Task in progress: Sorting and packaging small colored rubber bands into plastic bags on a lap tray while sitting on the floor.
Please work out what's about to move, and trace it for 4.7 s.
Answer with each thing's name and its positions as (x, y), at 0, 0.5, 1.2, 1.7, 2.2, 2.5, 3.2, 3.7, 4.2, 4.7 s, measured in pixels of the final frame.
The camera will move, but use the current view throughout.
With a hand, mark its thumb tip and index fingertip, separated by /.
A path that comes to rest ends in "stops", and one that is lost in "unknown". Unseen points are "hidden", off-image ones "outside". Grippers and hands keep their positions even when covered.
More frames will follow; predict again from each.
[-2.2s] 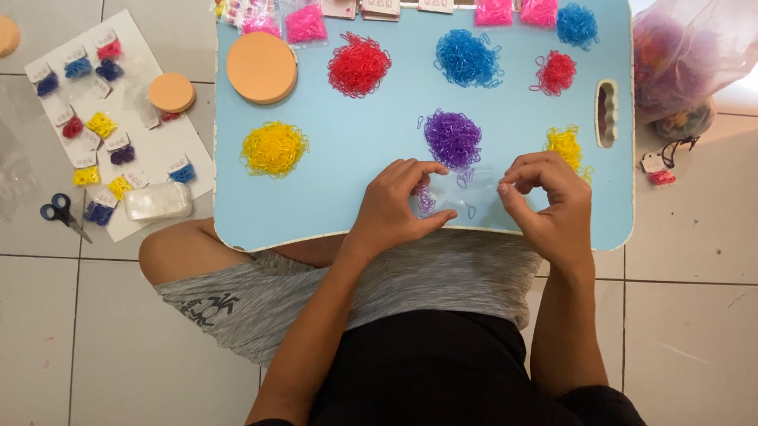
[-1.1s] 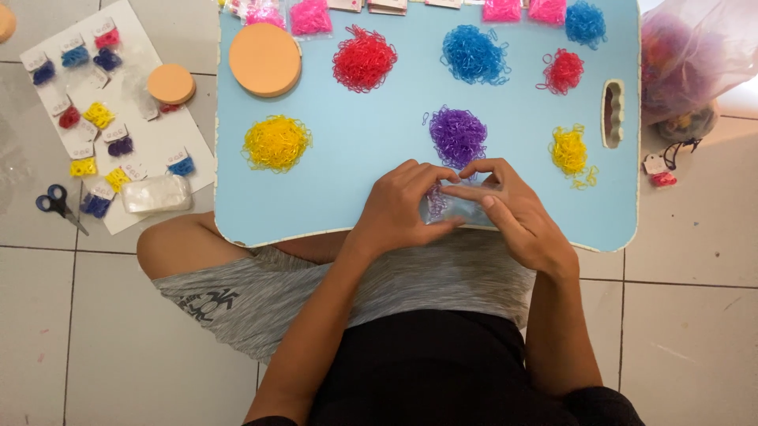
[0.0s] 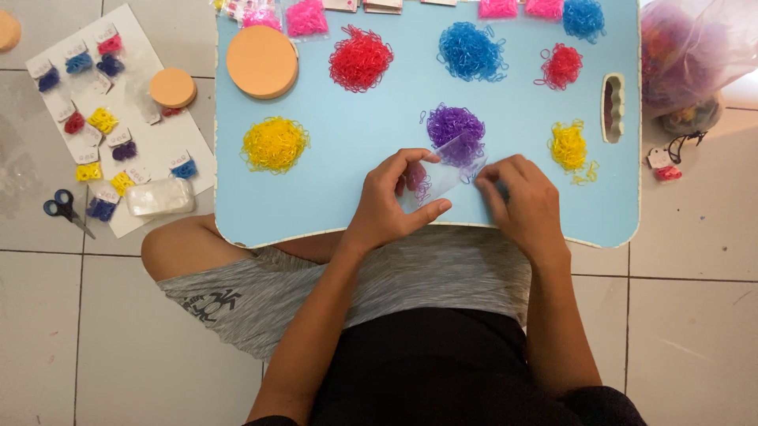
small clear plastic bag with purple bands: (441, 170) (445, 175) (449, 171) (451, 171) (455, 187) (455, 189) (461, 186) (456, 191) (432, 160) (442, 166)
purple rubber band: hidden (484, 168) (503, 155) hidden hidden hidden hidden hidden hidden hidden
left hand: (450, 206)/(435, 159) (451, 207)/(436, 160) (446, 195)/(436, 157) (450, 198)/(439, 159) (451, 206)/(448, 163) (455, 208)/(450, 165) (434, 176)/(445, 149) (456, 208)/(454, 157) (436, 181)/(414, 136) (444, 187)/(427, 142)
right hand: (480, 179)/(481, 181) (483, 167)/(485, 168) (507, 157)/(505, 156) (521, 155)/(494, 156) (473, 182)/(456, 180) (473, 178)/(450, 184) (481, 183)/(445, 179) (465, 189)/(442, 179) (476, 177)/(481, 162) (490, 168)/(489, 172)

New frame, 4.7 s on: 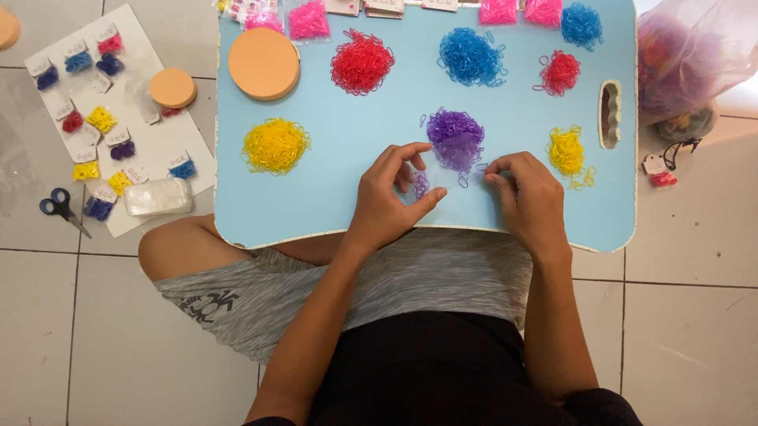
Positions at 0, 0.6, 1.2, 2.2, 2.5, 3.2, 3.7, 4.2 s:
small clear plastic bag with purple bands: (443, 169) (448, 176) (450, 180) (458, 199) (463, 196) (435, 172) (447, 180) (454, 191)
purple rubber band: (483, 173) (501, 165) (487, 167) hidden hidden hidden hidden hidden
purple rubber band: hidden hidden hidden hidden hidden (464, 181) (486, 179) (499, 172)
left hand: (444, 190)/(429, 145) (445, 194)/(440, 153) (446, 197)/(442, 158) (460, 224)/(456, 166) (465, 237)/(461, 161) (446, 202)/(432, 152) (450, 204)/(443, 157) (449, 207)/(451, 163)
right hand: (490, 172)/(489, 176) (509, 162)/(506, 167) (492, 162)/(490, 170) (470, 193)/(444, 193) (482, 190)/(457, 185) (473, 188)/(480, 180) (489, 178)/(491, 179) (501, 170)/(504, 167)

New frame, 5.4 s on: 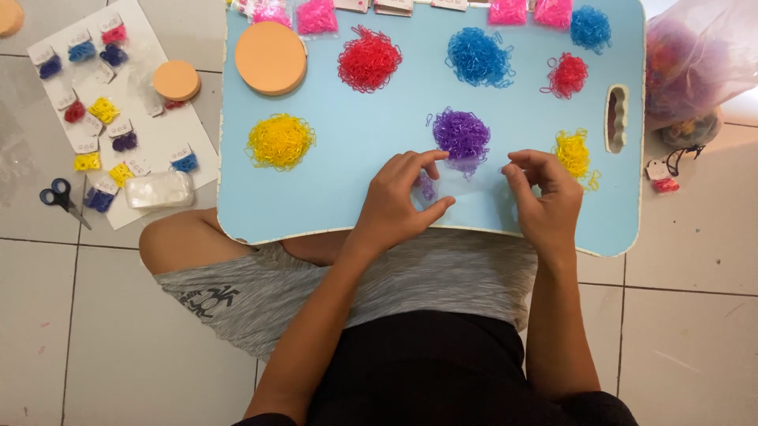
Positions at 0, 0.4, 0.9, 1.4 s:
small clear plastic bag with purple bands: (451, 180) (454, 184) (454, 186) (434, 165)
purple rubber band: (505, 170) (490, 178) hidden hidden
left hand: (450, 198)/(449, 154) (452, 202)/(452, 159) (452, 203)/(452, 159) (445, 189)/(432, 143)
right hand: (511, 164)/(512, 159) (496, 169)/(497, 168) (520, 166)/(507, 167) (488, 174)/(489, 161)

